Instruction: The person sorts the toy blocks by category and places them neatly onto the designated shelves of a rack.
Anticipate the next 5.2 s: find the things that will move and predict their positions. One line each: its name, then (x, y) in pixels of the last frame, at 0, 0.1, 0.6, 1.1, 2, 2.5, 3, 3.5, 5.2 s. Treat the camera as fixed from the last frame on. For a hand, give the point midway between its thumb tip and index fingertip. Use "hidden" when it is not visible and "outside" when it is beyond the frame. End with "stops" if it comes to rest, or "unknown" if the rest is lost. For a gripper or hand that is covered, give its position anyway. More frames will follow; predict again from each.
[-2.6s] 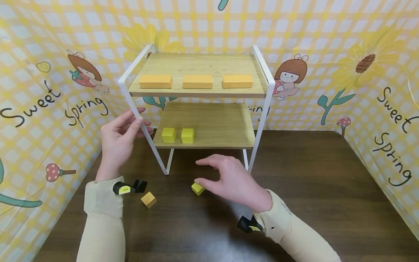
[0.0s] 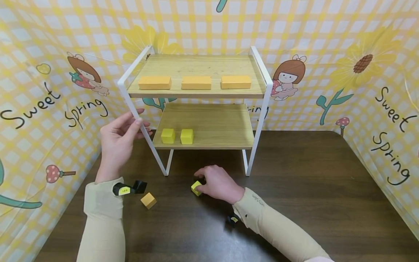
yellow cube block: (196, 188) (196, 188) (196, 187) (196, 187) (196, 187) (197, 187) (198, 186) (198, 185) (200, 180)

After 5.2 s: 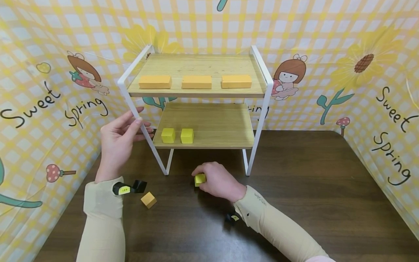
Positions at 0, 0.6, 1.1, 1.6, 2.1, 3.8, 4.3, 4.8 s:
yellow cube block: (200, 180) (200, 177) (200, 174) (200, 172) (200, 168) (209, 146) (211, 138) (210, 135)
right hand: (191, 178) (191, 176) (191, 173) (192, 171) (192, 167) (201, 146) (203, 138) (203, 132)

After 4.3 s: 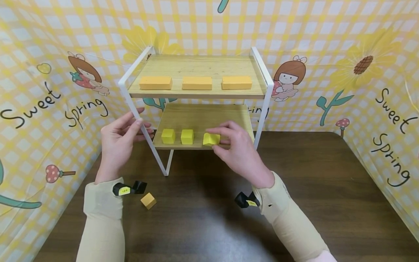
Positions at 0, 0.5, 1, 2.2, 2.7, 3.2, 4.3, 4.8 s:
right hand: (203, 139) (203, 133) (201, 131) (200, 132) (200, 134) (194, 140) (183, 159) (176, 171)

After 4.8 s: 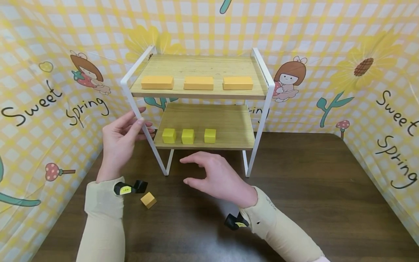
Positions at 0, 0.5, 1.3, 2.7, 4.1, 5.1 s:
orange cube block: (149, 199) (149, 199) (149, 199) (147, 205) (158, 199) (172, 189)
right hand: (176, 170) (172, 178) (155, 198) (137, 205) (150, 198) (163, 189)

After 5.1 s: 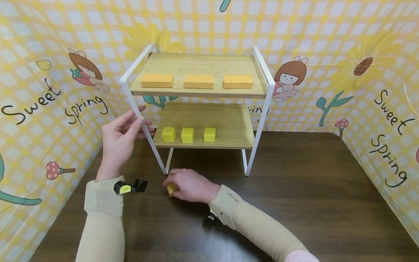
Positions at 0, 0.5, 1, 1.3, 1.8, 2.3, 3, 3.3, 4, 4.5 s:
orange cube block: (172, 188) (180, 178) (185, 173) (188, 172) (190, 170) (191, 170) (193, 171) (198, 168) (213, 155) (226, 144)
right hand: (162, 188) (170, 178) (176, 172) (177, 171) (180, 169) (182, 168) (184, 170) (189, 168) (204, 155) (215, 145)

